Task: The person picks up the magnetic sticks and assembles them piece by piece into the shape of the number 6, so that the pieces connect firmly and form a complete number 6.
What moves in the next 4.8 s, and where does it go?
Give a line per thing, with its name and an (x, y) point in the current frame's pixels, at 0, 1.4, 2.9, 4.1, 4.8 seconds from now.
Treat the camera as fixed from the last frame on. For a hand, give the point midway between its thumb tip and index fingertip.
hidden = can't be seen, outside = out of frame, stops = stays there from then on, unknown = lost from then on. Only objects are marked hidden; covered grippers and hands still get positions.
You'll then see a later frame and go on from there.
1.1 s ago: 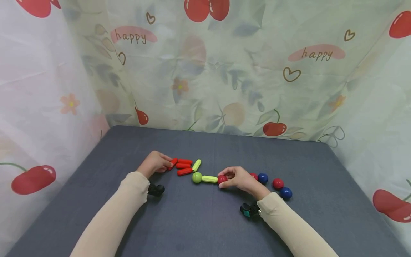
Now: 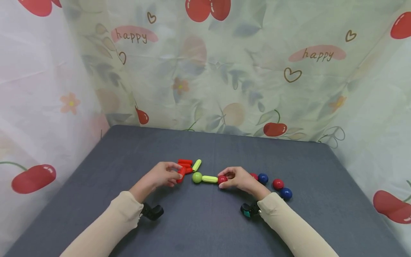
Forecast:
red magnetic stick: (181, 175) (195, 191) stops
left hand: (183, 172) (197, 187) stops
right hand: (219, 179) (219, 179) (219, 179) (222, 174) (242, 169)

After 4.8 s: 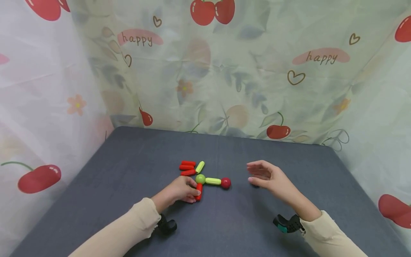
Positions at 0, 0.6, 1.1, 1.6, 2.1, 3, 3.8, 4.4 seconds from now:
blue magnetic ball: (289, 197) (289, 197) (289, 197) (289, 197) (289, 197) (287, 200) (280, 199) (269, 201)
right hand: (246, 171) (271, 174) (285, 183) (287, 189) (285, 191) (281, 196) (274, 195) (264, 196)

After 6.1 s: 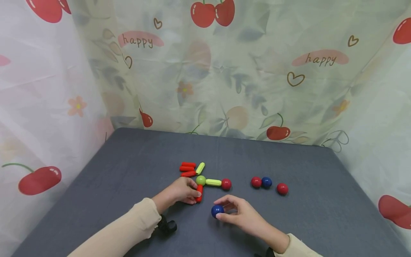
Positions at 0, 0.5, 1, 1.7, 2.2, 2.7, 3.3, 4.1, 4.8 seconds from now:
blue magnetic ball: (218, 211) (206, 211) (200, 207) stops
left hand: (200, 190) (200, 190) (201, 189) (200, 188) (201, 188) (200, 188) (200, 188) (193, 167) (194, 173)
right hand: (215, 205) (204, 206) (199, 203) (198, 201) stops

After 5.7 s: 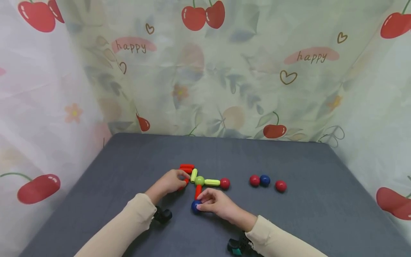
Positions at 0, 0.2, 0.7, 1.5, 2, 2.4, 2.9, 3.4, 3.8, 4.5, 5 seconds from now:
red magnetic stick: (184, 183) (184, 183) (181, 185) (184, 193) (190, 217) (191, 225) (194, 226) (194, 225) stops
left hand: (189, 179) (188, 180) (186, 180) (189, 188) (193, 210) (194, 218) (196, 218) stops

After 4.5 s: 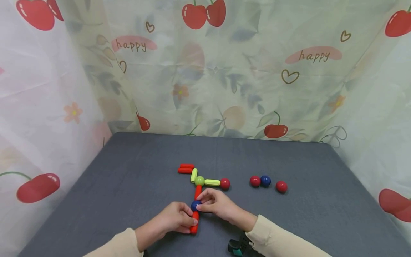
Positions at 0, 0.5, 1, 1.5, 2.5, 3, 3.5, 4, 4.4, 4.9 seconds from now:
red magnetic ball: (281, 187) (281, 187) (281, 187) (281, 187) (281, 187) (281, 187) (280, 186) (282, 184) (277, 178) (259, 178)
right hand: (198, 200) (198, 200) (210, 190) (239, 169) (276, 164) (277, 176) (274, 184) (274, 182) (270, 174) (254, 176)

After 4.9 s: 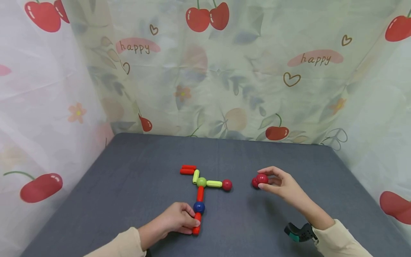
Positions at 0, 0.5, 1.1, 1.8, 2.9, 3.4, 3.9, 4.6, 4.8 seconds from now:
red magnetic ball: (262, 179) (243, 191) (220, 217) (202, 240) (195, 241) stops
left hand: (198, 218) (198, 217) (199, 217) (198, 217) (197, 217) (197, 217) (196, 213) (183, 174) (183, 170)
right hand: (256, 177) (239, 188) (216, 211) (201, 233) (196, 234) stops

